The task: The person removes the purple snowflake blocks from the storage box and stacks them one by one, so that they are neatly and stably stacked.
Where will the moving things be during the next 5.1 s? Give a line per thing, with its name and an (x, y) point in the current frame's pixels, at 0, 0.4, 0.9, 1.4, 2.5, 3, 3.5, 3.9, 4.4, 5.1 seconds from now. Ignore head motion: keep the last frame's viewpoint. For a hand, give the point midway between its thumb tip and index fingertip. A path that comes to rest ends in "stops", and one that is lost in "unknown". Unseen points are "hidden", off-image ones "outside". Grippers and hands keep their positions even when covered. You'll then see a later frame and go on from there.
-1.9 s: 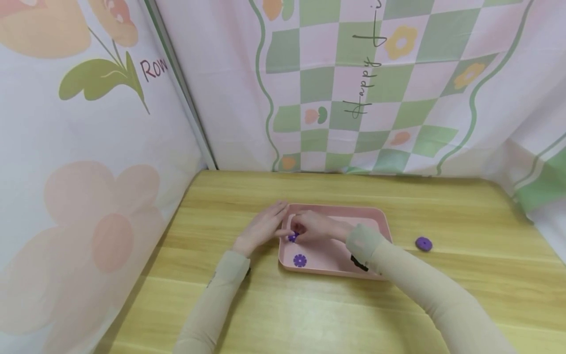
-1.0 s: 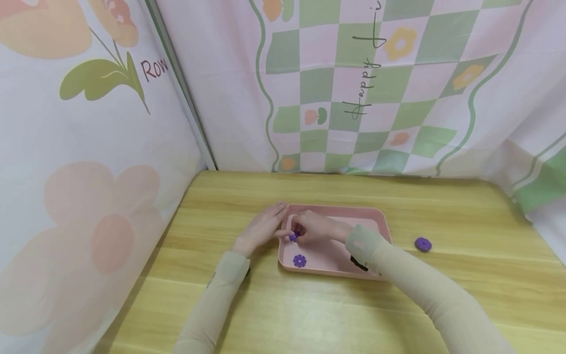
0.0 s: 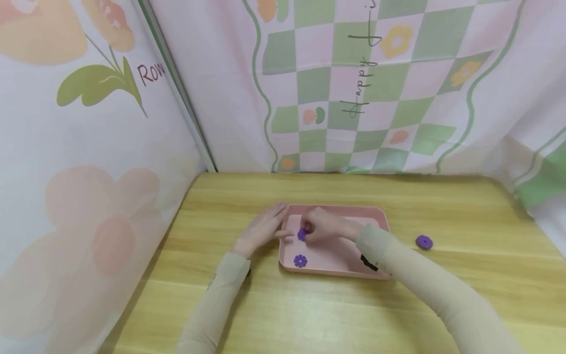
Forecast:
purple snowflake block: (302, 235) (313, 232) (327, 228) (347, 226) (393, 224) (410, 229) (419, 235) (423, 238) stops
right hand: (317, 235) (325, 234) (342, 231) (361, 228) (407, 228) (426, 233) (433, 238) (437, 242) stops

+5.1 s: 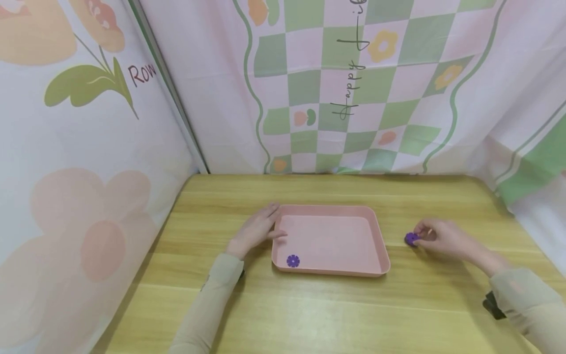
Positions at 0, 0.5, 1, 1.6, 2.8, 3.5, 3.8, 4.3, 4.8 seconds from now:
right hand: (426, 240) (425, 236) (413, 229) (390, 228) (341, 240) (319, 249) (311, 255) (306, 260) (304, 261)

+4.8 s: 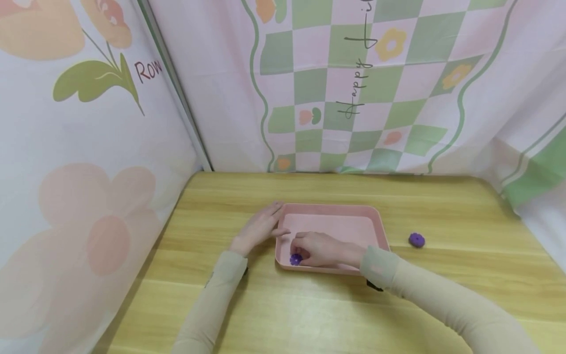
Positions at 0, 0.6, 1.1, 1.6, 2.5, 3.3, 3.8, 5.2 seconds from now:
purple snowflake block: (296, 259) (296, 259) (298, 258) (299, 258) (303, 256) (320, 247) (338, 240) (384, 228)
right hand: (308, 260) (309, 260) (311, 259) (311, 259) (316, 258) (335, 250) (352, 243) (397, 233)

